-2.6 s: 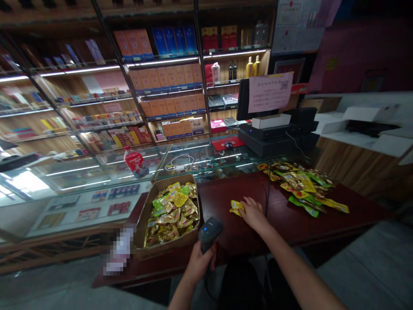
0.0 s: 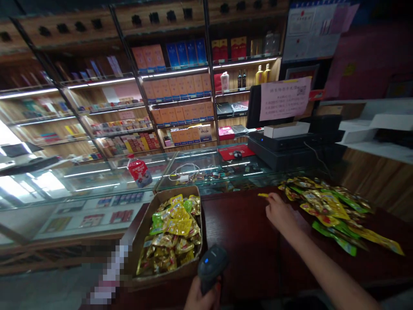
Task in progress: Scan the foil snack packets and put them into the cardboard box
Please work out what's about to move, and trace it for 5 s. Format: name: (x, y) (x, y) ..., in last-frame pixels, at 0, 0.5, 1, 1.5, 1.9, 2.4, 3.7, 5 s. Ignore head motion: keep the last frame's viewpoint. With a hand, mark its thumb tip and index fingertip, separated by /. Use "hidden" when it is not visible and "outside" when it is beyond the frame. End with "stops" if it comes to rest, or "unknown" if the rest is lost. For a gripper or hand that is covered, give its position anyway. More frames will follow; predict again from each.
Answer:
yellow foil snack packet: (265, 196) (250, 234) (246, 238) (245, 239) (217, 210) hidden hidden hidden
right hand: (269, 205)/(262, 201) (253, 240)/(257, 229) (250, 247)/(248, 234) (250, 248)/(249, 235) (216, 218)/(218, 206) (261, 199)/(269, 192) (248, 241)/(253, 223) (245, 247)/(245, 230)

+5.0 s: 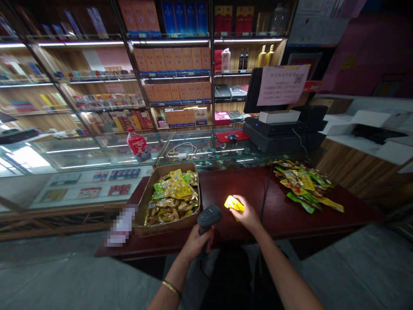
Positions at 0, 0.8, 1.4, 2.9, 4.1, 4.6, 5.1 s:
handheld barcode scanner: (208, 219) (208, 219) (210, 217) (220, 215) (208, 217) stops
yellow foil snack packet: (234, 204) (233, 206) (232, 209) (234, 207) (186, 185) (181, 194) (181, 194)
left hand: (216, 230)/(213, 233) (215, 229)/(213, 234) (218, 229)/(215, 231) (231, 227)/(226, 231) (215, 226)/(213, 230) stops
right hand: (232, 209)/(234, 197) (232, 210)/(232, 196) (234, 206)/(231, 195) (236, 204)/(232, 197) (195, 185)/(198, 175) (258, 171)/(261, 166) (248, 180)/(252, 175)

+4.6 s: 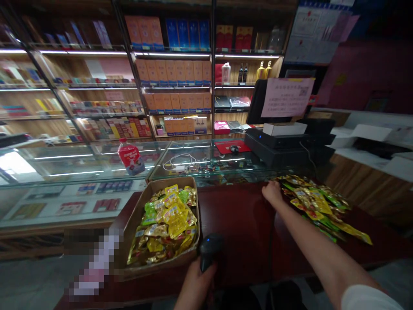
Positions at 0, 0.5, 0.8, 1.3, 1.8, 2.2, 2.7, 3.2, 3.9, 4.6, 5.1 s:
handheld barcode scanner: (210, 250) (208, 248) (209, 249) (214, 255) (214, 259) (213, 260) (212, 253) (212, 252) (212, 252) (208, 253) (208, 255)
yellow foil snack packet: hidden (269, 189) (239, 227) (240, 227) (240, 225) (239, 226) (189, 203) (139, 246) stops
gold-brown foil snack packet: hidden hidden hidden hidden hidden hidden hidden hidden (306, 200) (238, 230) (238, 232)
left hand: (218, 261)/(214, 269) (217, 260)/(213, 268) (219, 263)/(215, 268) (223, 273)/(218, 271) (224, 277)/(218, 277) (223, 276)/(217, 278) (221, 269)/(216, 272) (221, 267)/(215, 270) (220, 266)/(215, 270) (217, 269)/(213, 272) (217, 275)/(214, 279)
right hand: (265, 188)/(268, 182) (255, 198)/(258, 192) (240, 248)/(234, 230) (245, 234)/(244, 227) (243, 238)/(238, 224) (243, 238)/(238, 225) (192, 220)/(190, 202) (254, 210)/(258, 203) (306, 204)/(311, 196) (235, 237)/(239, 231) (235, 238)/(239, 231)

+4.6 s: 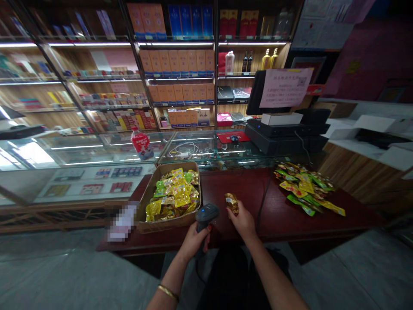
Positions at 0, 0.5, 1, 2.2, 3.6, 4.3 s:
gold-brown foil snack packet: (232, 203) (231, 204) hidden (172, 207) stops
yellow foil snack packet: hidden hidden hidden (233, 199) (227, 202) (227, 206)

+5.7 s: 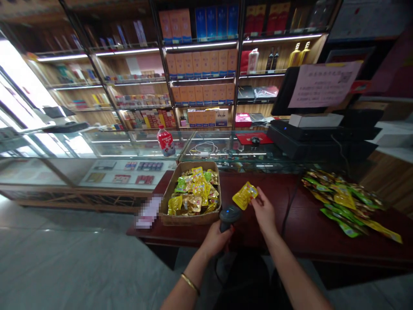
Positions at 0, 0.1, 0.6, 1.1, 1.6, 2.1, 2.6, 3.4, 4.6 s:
yellow foil snack packet: (229, 188) (228, 187) (187, 185) stops
green foil snack packet: hidden hidden hidden (328, 213) (306, 210) (270, 204) (251, 205) (255, 204) hidden
green foil snack packet: hidden hidden hidden hidden (314, 205) (314, 205) (314, 205) (314, 205) (305, 201)

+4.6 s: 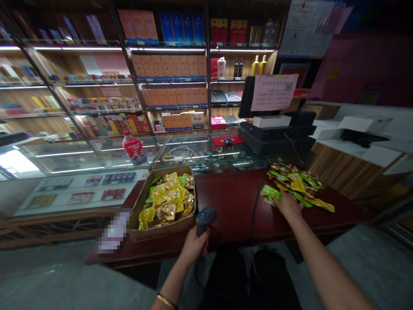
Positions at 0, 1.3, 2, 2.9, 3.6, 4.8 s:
green foil snack packet: (270, 193) (227, 206) (226, 207) (230, 202) (155, 183) (155, 183)
gold foil snack packet: (270, 201) (270, 201) (270, 201) (270, 201) (270, 201) (232, 204)
right hand: (276, 196)/(279, 190) (233, 209)/(232, 204) (232, 210)/(232, 206) (234, 206)/(236, 203) (227, 187)/(227, 184) (231, 207)/(232, 203)

